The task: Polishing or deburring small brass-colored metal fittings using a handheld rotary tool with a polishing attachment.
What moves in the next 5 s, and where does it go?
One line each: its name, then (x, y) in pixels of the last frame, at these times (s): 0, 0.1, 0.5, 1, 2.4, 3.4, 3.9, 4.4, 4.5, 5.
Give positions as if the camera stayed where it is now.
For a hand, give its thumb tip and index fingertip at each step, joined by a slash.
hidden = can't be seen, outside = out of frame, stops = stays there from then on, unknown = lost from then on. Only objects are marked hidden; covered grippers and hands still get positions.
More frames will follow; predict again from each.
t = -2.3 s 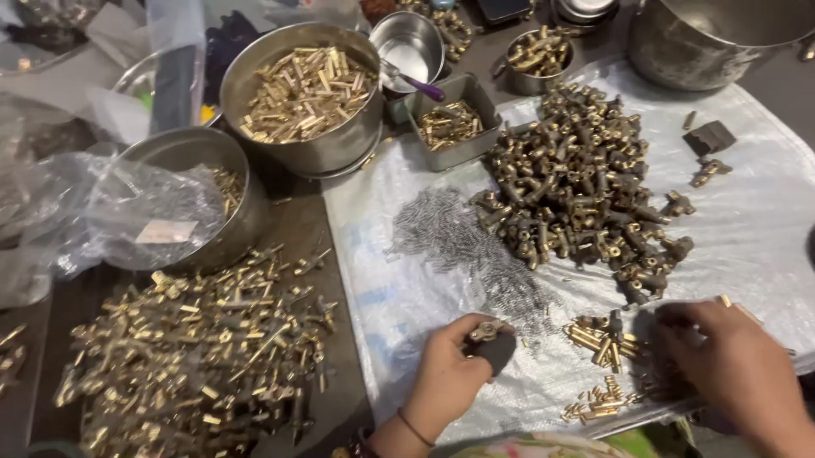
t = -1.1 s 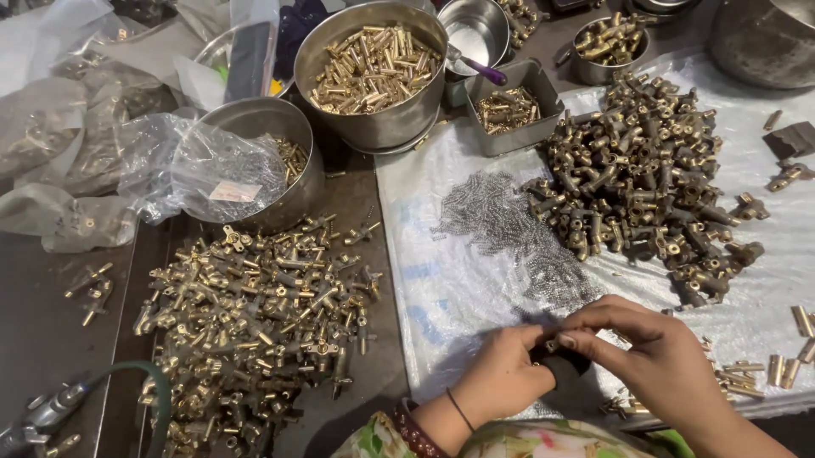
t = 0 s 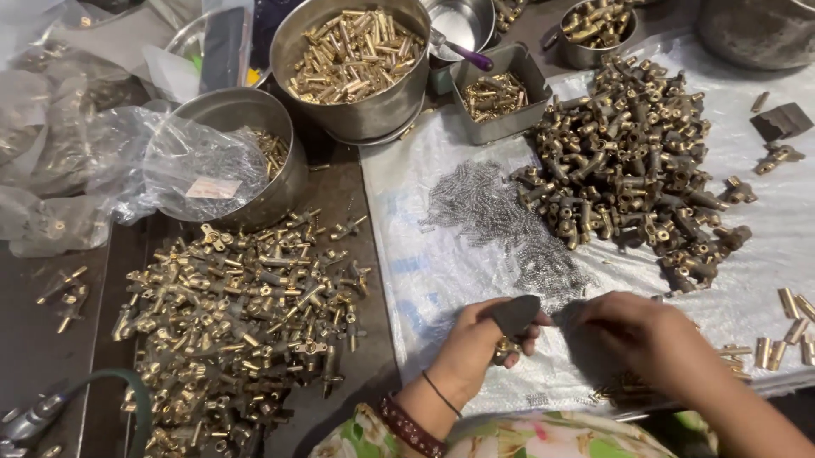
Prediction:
grey handheld rotary tool with hose: (31, 421) (31, 421) (31, 421) (31, 421) (31, 421) (321, 278) (569, 266) (687, 370) (692, 385) (557, 309)
left hand: (520, 305)/(541, 320) (511, 298)/(529, 322) (509, 286)/(531, 334) (516, 305)/(534, 326) (110, 404)/(106, 344) (96, 14)/outside outside (664, 380)/(652, 322) (654, 393)/(671, 334) (351, 306)/(362, 275)
right hand: (589, 331)/(582, 311) (569, 346)/(557, 319) (572, 334)/(565, 312) (541, 342)/(539, 328) (570, 317)/(568, 306) (460, 326)/(481, 198) (520, 329)/(505, 292) (624, 421)/(616, 361) (622, 398)/(615, 336) (525, 330)/(527, 277)

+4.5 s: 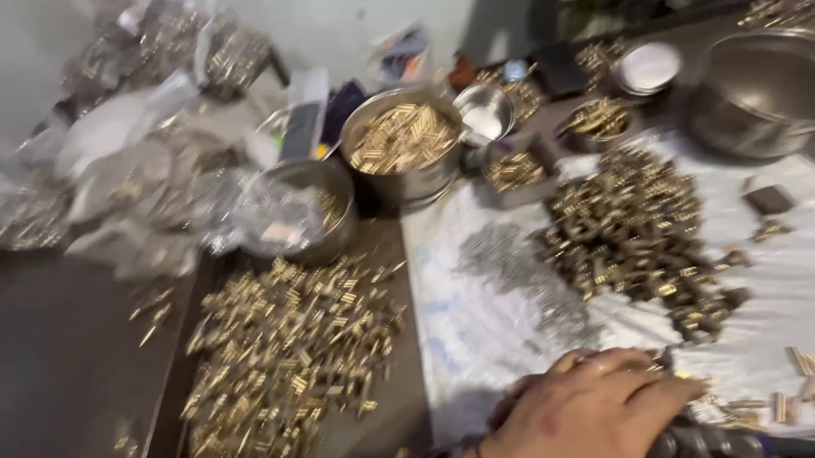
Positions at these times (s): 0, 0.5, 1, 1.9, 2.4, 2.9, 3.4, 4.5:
grey handheld rotary tool with hose: (703, 443) (559, 367) (630, 372) (522, 384) (586, 398) (549, 385) (550, 391) (514, 419)
brass valve fitting: hidden hidden (390, 365) (434, 382) (434, 390) (442, 399) (446, 404) outside
left hand: (660, 438)/(672, 384) (380, 353)/(393, 324) (359, 341)/(383, 329) (416, 336)/(451, 367) (423, 346)/(468, 368) (432, 370)/(457, 361) (430, 377)/(457, 364) (283, 289)/(289, 275)
right hand: outside/(630, 396) (545, 388)/(546, 336) (641, 367)/(621, 355) (569, 400)/(561, 351) (632, 374)/(612, 365) (605, 399)/(583, 350) (611, 407)/(585, 359) (600, 398)/(560, 393)

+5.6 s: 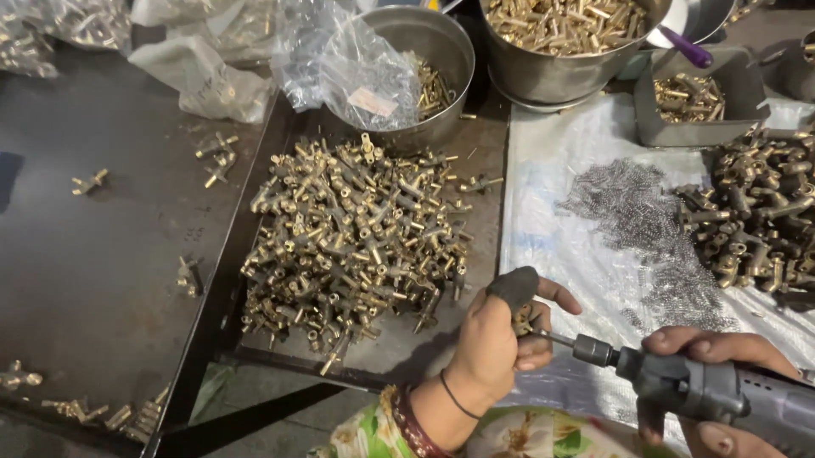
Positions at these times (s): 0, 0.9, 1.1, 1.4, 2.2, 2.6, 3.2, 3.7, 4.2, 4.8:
grey handheld rotary tool with hose: (707, 388) (625, 418) (631, 389) (650, 411) outside stops
brass valve fitting: (523, 318) (521, 276) (590, 206) (601, 239) (646, 376) (615, 386) (603, 362) (600, 356) (632, 381) (635, 379)
left hand: (515, 268)/(562, 310) (524, 257)/(541, 257) (594, 182)/(615, 187) (764, 6)/(761, 7) (691, 334)/(726, 359) (647, 345)/(670, 381) (623, 320)/(652, 351) (613, 308)/(647, 336) (639, 323)/(681, 326) (642, 340)/(681, 332)
right hand: (690, 418)/(698, 354) (610, 415)/(584, 375) (622, 393)/(596, 372) (619, 363)/(600, 351) (639, 396)/(632, 381) (766, 319)/(768, 302) (733, 330)/(738, 318) (718, 377)/(724, 355) (670, 418)/(684, 397) (671, 415)/(681, 387)

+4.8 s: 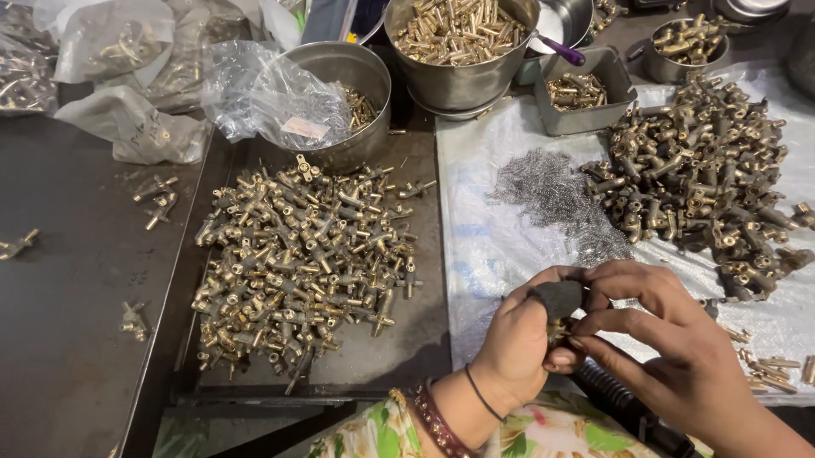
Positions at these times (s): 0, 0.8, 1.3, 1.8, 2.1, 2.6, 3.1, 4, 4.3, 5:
grey handheld rotary tool with hose: (630, 410) (630, 410) (648, 399) (652, 270) (611, 242) (621, 271) (564, 312) (554, 279) (556, 279) (561, 321)
brass valve fitting: (558, 329) (561, 335) (566, 307) (572, 280) (575, 264) (510, 280) (419, 303) hidden hidden (414, 303)
left hand: (559, 295)/(586, 281) (564, 292)/(591, 293) (614, 398)/(635, 384) (623, 312)/(606, 272) (586, 287)/(560, 254) (539, 287)/(541, 255) (416, 257)/(453, 282) (410, 279)/(425, 258) (412, 283)/(431, 263) (404, 255)/(450, 269)
right hand: (586, 350)/(587, 323) (585, 353)/(589, 330) (765, 210)/(761, 221) (706, 236)/(703, 211) (577, 312)/(577, 281) (615, 338)/(601, 305) (555, 348)/(556, 286) (560, 277)/(536, 256) (564, 280)/(538, 255) (550, 353)/(553, 290)

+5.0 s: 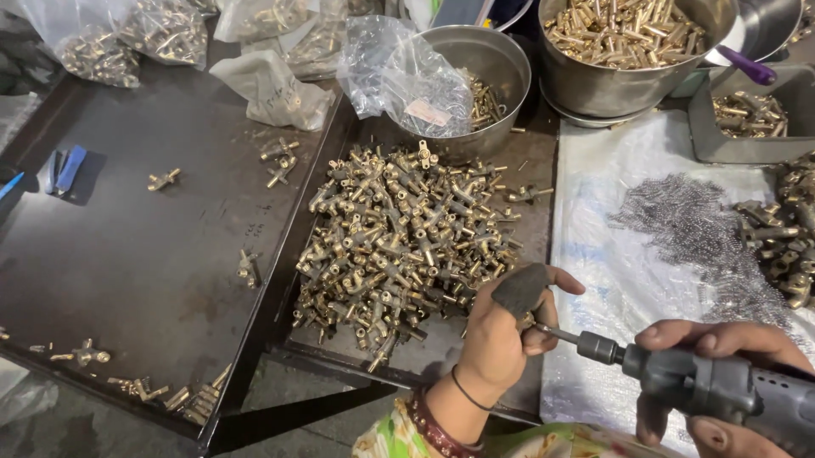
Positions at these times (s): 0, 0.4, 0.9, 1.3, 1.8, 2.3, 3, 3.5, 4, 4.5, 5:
grey handheld rotary tool with hose: (713, 385) (706, 412) (663, 434) (663, 437) (753, 405) (762, 401) (700, 432) (661, 436) (640, 435) (641, 436) (803, 448)
brass valve fitting: (528, 321) (534, 331) (545, 347) (548, 358) (629, 392) (700, 438) (551, 334) (561, 350) (554, 355) (554, 355) (615, 367)
left hand: (529, 270)/(574, 293) (541, 292)/(584, 298) (573, 310)/(606, 335) (574, 322)/(611, 347) (690, 430)/(689, 336) (728, 456)/(741, 346) (560, 285)/(606, 328) (591, 315)/(612, 349) (586, 327)/(604, 361) (584, 319)/(604, 356) (680, 396)/(693, 344)
right hand: (685, 415)/(701, 344) (703, 428)/(711, 361) (683, 453)/outside outside/(672, 457) (646, 408)/(648, 350) (668, 349)/(625, 333) (725, 417)/(686, 411) outside/(723, 444) outside/(638, 452) outside (643, 422)/(631, 372)

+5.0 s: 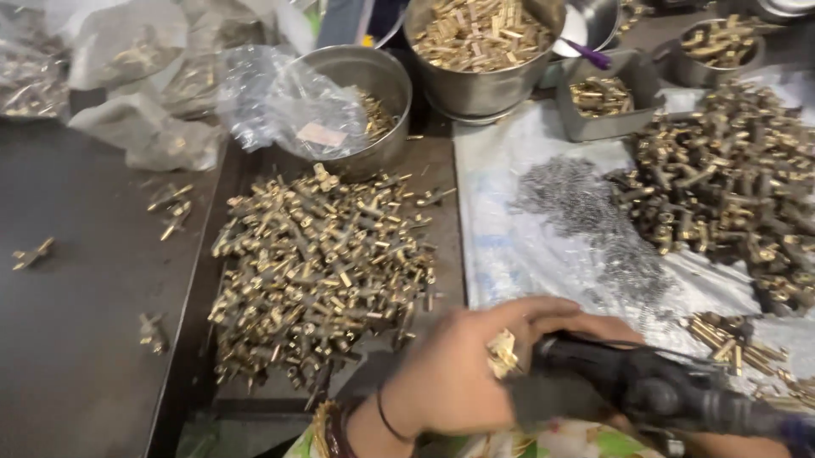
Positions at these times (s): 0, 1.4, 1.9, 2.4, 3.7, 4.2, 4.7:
grey handheld rotary tool with hose: (656, 385) (587, 394) (582, 396) (575, 401) (553, 362) (605, 368) (623, 357)
brass valve fitting: (504, 354) (445, 343) (450, 357) (452, 372) outside stops
brass valve fitting: hidden hidden hidden hidden (457, 305) (418, 260) (483, 325)
left hand: (552, 368)/(560, 316) (448, 281)/(502, 318) (468, 313)/(505, 326) (476, 320)/(511, 337) (455, 322)/(459, 287) (438, 278)/(435, 257) (478, 287)/(500, 317)
right hand: (545, 396)/(528, 352) (635, 399)/(614, 390) (623, 407)/(631, 412) (616, 420)/(613, 411) (595, 369)/(584, 369) (618, 368)/(593, 343) (595, 383)/(595, 324)

